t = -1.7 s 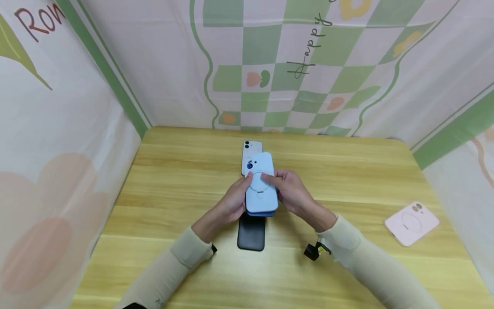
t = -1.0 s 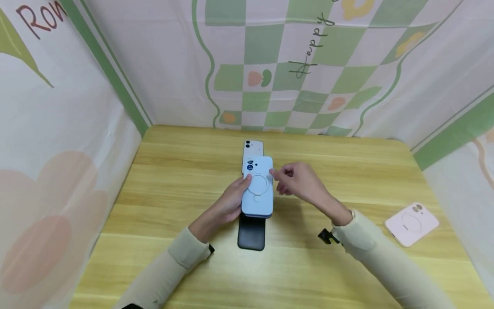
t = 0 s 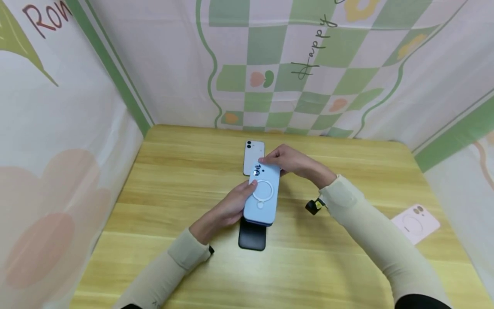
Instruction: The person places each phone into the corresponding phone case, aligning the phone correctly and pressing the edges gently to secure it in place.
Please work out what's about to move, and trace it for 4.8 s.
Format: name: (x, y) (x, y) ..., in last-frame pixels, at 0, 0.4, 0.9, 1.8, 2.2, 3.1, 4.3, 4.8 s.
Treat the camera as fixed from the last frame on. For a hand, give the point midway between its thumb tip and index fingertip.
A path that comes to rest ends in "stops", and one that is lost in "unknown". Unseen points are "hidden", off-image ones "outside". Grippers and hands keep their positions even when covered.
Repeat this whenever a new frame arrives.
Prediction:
light blue phone case: (262, 193) (263, 195) (264, 197) (260, 193) (259, 191) (258, 192) (251, 180) (251, 180)
left hand: (268, 179) (270, 180) (273, 183) (268, 179) (267, 179) (267, 179) (258, 173) (257, 173)
right hand: (271, 165) (271, 167) (272, 168) (277, 171) (276, 170) (276, 171) (269, 177) (269, 181)

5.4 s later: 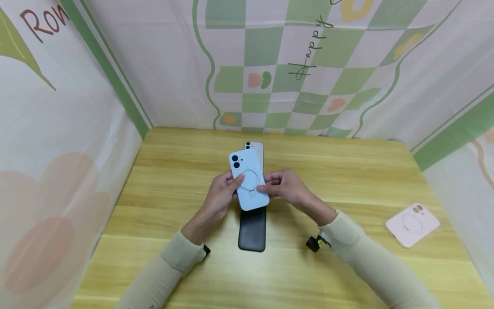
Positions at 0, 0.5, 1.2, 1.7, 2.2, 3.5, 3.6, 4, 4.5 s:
light blue phone case: (249, 179) (251, 183) (250, 190) (247, 181) (248, 184) (256, 196) (256, 192) (253, 183) (251, 180)
left hand: (255, 173) (257, 177) (254, 178) (248, 169) (249, 174) (259, 187) (259, 184) (256, 176) (252, 173)
right hand: (269, 187) (271, 190) (273, 195) (275, 189) (280, 187) (285, 189) (284, 186) (283, 183) (281, 190)

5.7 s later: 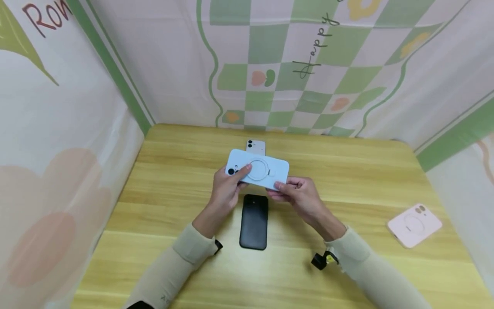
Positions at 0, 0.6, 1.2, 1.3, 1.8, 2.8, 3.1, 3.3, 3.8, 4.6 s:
light blue phone case: (258, 169) (263, 184) (270, 190) (275, 188) (292, 197) (301, 213) stops
left hand: (259, 162) (266, 175) (276, 184) (280, 186) (296, 197) (301, 215) (301, 213) (302, 213) (297, 207) (265, 159)
right hand: (284, 184) (287, 178) (288, 188) (292, 187) (310, 198) (318, 214) (318, 215) (319, 216) (322, 216) (400, 196)

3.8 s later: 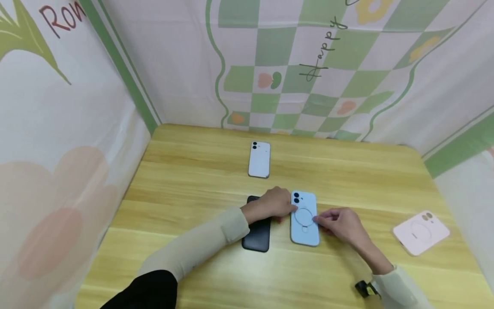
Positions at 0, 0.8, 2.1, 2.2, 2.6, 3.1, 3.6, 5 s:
white phone: (259, 160) (259, 157) (255, 157) (255, 157) (253, 158) (253, 161) (247, 157) (268, 173)
pink phone case: (421, 233) (421, 233) (408, 230) (410, 229) (407, 222) (401, 218) (391, 209) (303, 170)
left hand: (301, 210) (270, 161) (267, 165) (266, 164) (264, 163) (265, 156) (262, 153) (282, 164)
right hand: (327, 220) (407, 201) (419, 229) (421, 227) (425, 222) (426, 220) (415, 207) (324, 161)

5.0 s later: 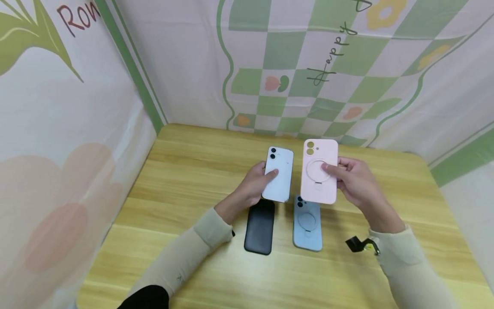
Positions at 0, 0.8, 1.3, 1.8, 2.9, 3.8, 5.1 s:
white phone: (278, 174) (272, 181) (280, 205) (279, 207) (287, 190) hidden hidden
pink phone case: (319, 171) (292, 173) (283, 174) (282, 177) (288, 187) (288, 190) (283, 187)
left hand: (287, 167) (285, 164) (287, 165) (289, 168) (297, 177) (299, 180) (293, 176)
right hand: (330, 165) (303, 167) (295, 168) (294, 171) (303, 160) (302, 163) (305, 165)

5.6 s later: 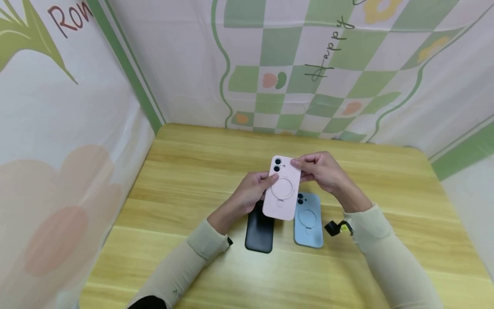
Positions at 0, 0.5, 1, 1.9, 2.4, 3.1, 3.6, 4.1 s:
pink phone case: (282, 188) (273, 175) (273, 178) (268, 179) (271, 192) (269, 178) (271, 180) (274, 192)
left hand: (290, 177) (279, 164) (279, 169) (274, 162) (277, 176) (270, 163) (271, 165) (278, 179)
right hand: (301, 164) (296, 171) (294, 179) (292, 187) (295, 196) (301, 181) (304, 183) (307, 188)

